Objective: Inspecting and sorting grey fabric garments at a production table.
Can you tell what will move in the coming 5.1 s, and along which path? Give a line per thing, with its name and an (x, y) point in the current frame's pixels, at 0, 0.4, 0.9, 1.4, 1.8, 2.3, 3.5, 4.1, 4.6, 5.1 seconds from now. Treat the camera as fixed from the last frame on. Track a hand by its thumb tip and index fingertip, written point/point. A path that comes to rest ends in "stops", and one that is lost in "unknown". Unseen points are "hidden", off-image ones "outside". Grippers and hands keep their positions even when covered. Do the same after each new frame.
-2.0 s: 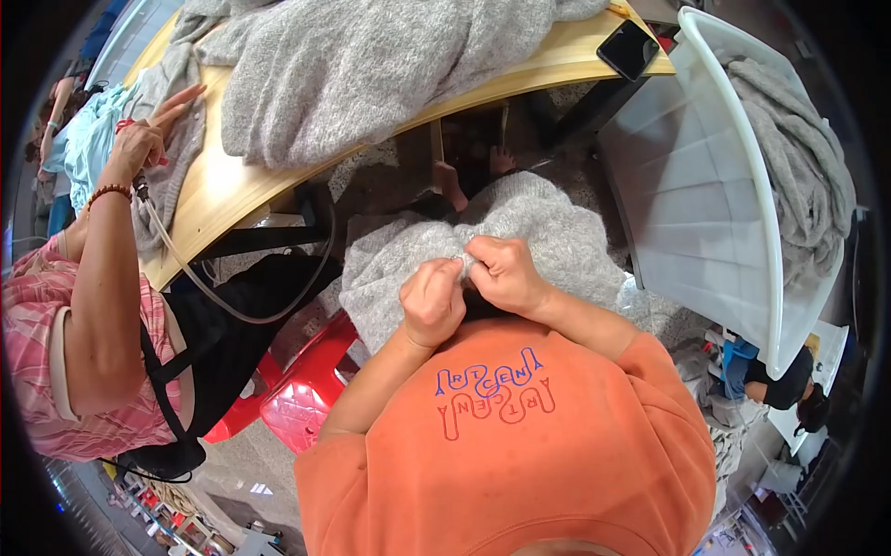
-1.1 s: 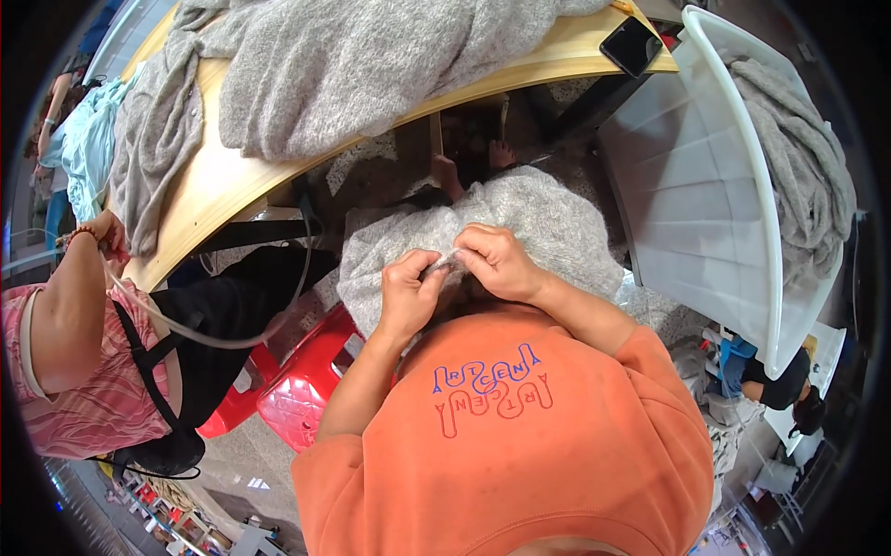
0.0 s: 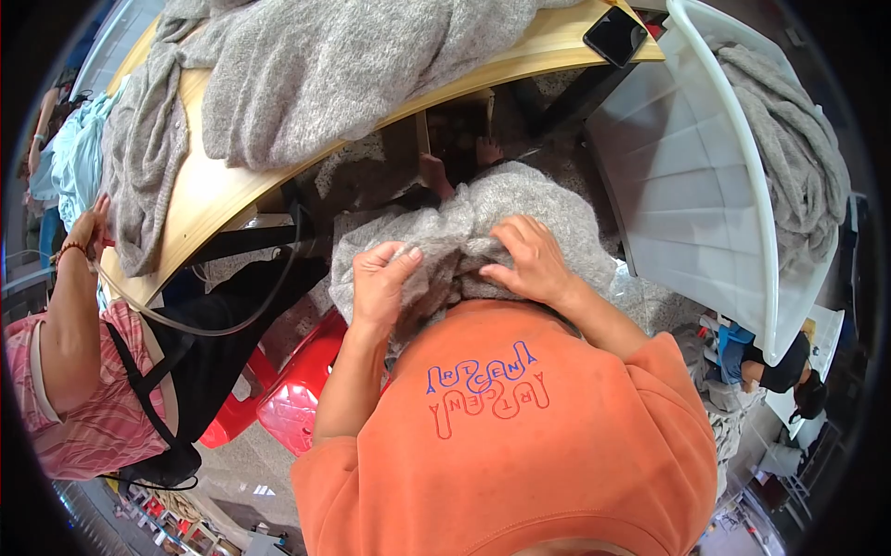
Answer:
grey knit cardigan: (473, 236) (475, 232) (478, 225) (478, 226) (479, 220) (480, 223) (489, 218) (485, 216) (479, 217) (506, 244)
left hand: (420, 254)/(422, 255) (406, 244)/(405, 246) (463, 259)/(464, 265) (456, 265)/(458, 265) (453, 272)/(453, 263) (445, 268)/(446, 260) (452, 259)/(458, 253) (464, 268)/(468, 259) (446, 254)/(452, 239) (440, 279)/(449, 271)
right hand: (490, 267)/(493, 236) (514, 268)/(514, 259) (479, 289)/(479, 281) (479, 274)/(473, 267) (478, 267)/(468, 265) (474, 265)/(464, 259) (474, 256)/(483, 254) (478, 256)/(475, 248) (475, 264)/(473, 251) (562, 287)/(563, 238)

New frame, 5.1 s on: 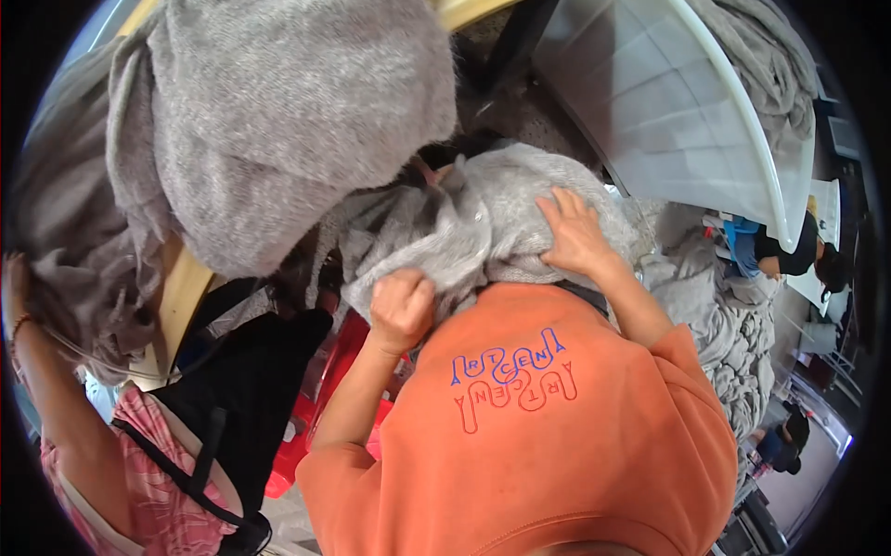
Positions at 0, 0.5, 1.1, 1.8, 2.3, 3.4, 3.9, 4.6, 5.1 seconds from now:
grey knit cardigan: (480, 225) (499, 205) (754, 50) (754, 50) (754, 50) (754, 50) (754, 50) hidden hidden
grey knit cardigan: (299, 118) (299, 118) (299, 118) (199, 5) (345, 141) (430, 253) (415, 424) (495, 247) (448, 244)
left hand: (426, 292)/(432, 282) (454, 242)/(445, 217) (600, 152)/(596, 108) (182, 208)/(196, 180) (333, 208)/(307, 177) (511, 405)/(532, 378) outside (391, 255)/(363, 215) (357, 294)/(352, 282)
right hand: (554, 252)/(539, 201) (565, 202)/(561, 190) (595, 224)/(589, 201) (514, 228)/(505, 213) (482, 147)/(452, 126) (552, 293)/(504, 258) (451, 340)/(404, 327) (547, 226)/(544, 206) (547, 227)/(536, 201)

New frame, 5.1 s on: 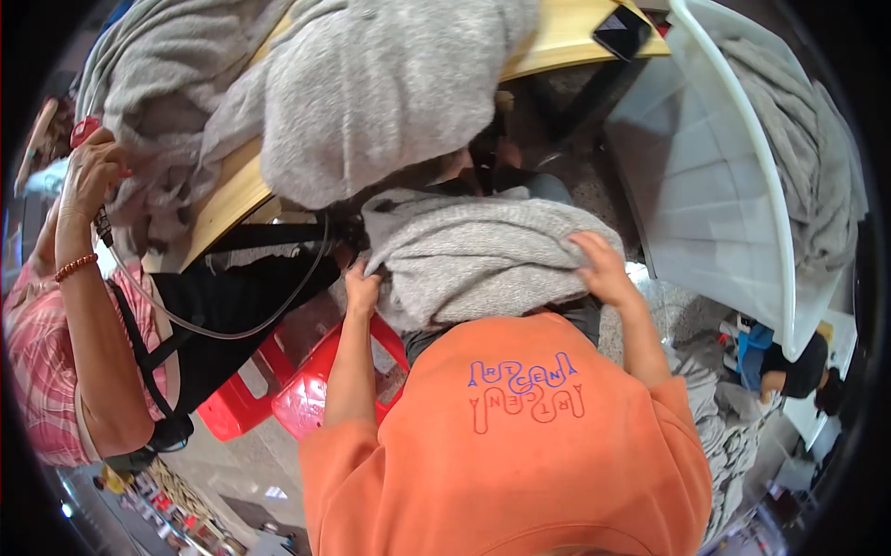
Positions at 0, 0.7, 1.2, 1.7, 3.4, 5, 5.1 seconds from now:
grey knit cardigan: (480, 257) (500, 231) (520, 234) (561, 230) (511, 265) (520, 241) (519, 240)
left hand: (378, 275)/(378, 262) (465, 270)/(464, 261) (467, 253)/(472, 246) (485, 261)/(487, 254) (156, 417)/(140, 384) (486, 246)/(496, 243) (465, 231)/(475, 227)
right hand: (578, 271)/(576, 241) (473, 280)/(468, 259) (509, 289)/(496, 271) (509, 272)/(506, 266) (576, 249)/(568, 240) (513, 254)/(512, 231) (540, 262)/(536, 238)

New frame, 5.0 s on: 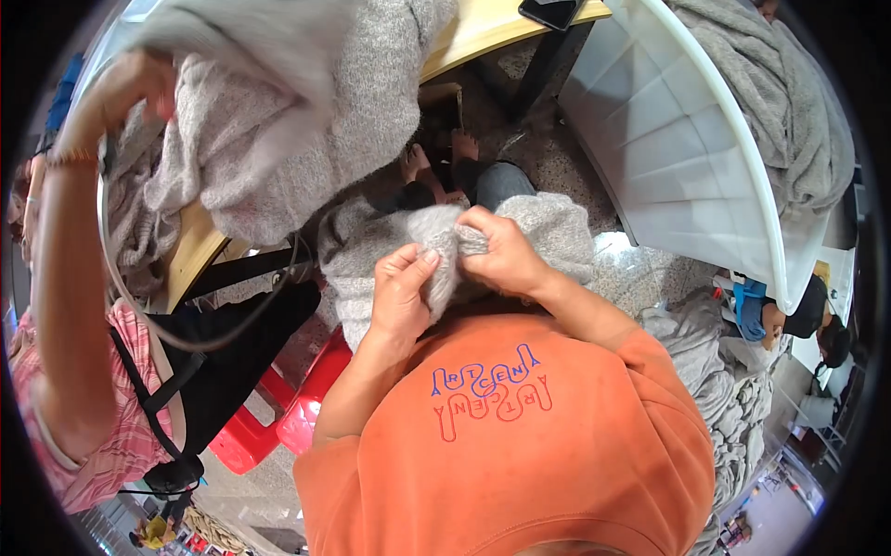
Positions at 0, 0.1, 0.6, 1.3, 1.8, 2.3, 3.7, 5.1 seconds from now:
grey knit cardigan: (448, 253) (452, 250) (466, 250) (450, 240) (454, 240) (453, 238) (445, 243) (459, 242)
left hand: (430, 256)/(440, 250) (406, 245)/(416, 238) (450, 245)/(453, 252) (461, 275)/(461, 267) (450, 271)/(448, 263) (443, 268)/(441, 265) (452, 281)/(446, 280) (415, 259)/(424, 262)
right hand: (463, 257)/(458, 234) (497, 257)/(489, 234) (488, 317)/(481, 311) (480, 275)/(476, 272) (475, 271)/(467, 267) (480, 269)/(467, 259) (477, 276)/(475, 267) (488, 267)/(491, 241)

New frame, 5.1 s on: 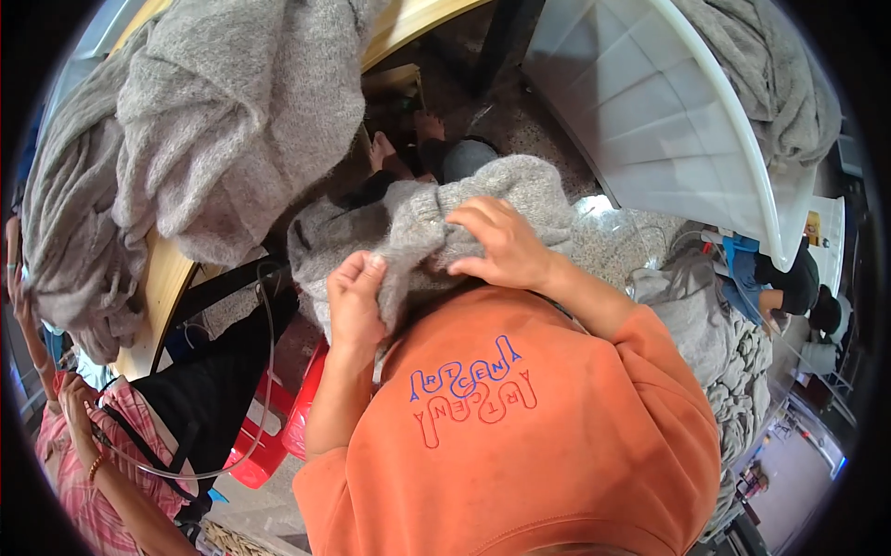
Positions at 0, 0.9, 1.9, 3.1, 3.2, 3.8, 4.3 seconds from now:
grey knit cardigan: (425, 234) (431, 228) (452, 209) (429, 222) stops
left hand: (380, 258)/(390, 260) (335, 234)/(349, 227) (417, 268)/(417, 268) (409, 257)/(409, 261) (409, 256)/(407, 260) (398, 250)/(397, 258) (401, 270)/(399, 277)
right hand: (459, 255)/(459, 228) (514, 216)/(498, 196) (442, 278)/(441, 275) (439, 262)/(440, 259) (438, 263)/(439, 258) (420, 264)/(427, 258) (432, 271)/(422, 264)

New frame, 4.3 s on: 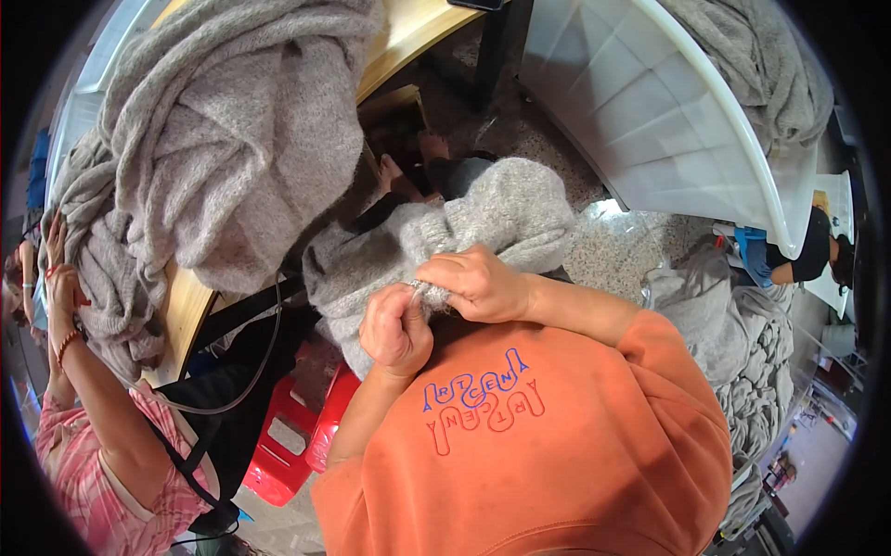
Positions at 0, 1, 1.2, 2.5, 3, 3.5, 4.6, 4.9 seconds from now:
left hand: (409, 289)/(408, 296) (412, 271)/(409, 272) (409, 271)/(407, 276) (364, 269)/(370, 260) (421, 272)/(421, 270) (432, 276)/(438, 281) (436, 289)/(436, 282) (425, 290)/(425, 284)
right hand: (440, 288)/(429, 283) (450, 254)/(442, 235) (427, 289)/(440, 280) (505, 262)/(498, 243) (492, 304)/(476, 305) (463, 291)/(450, 282) (451, 282)/(441, 278) (450, 282)/(435, 276)

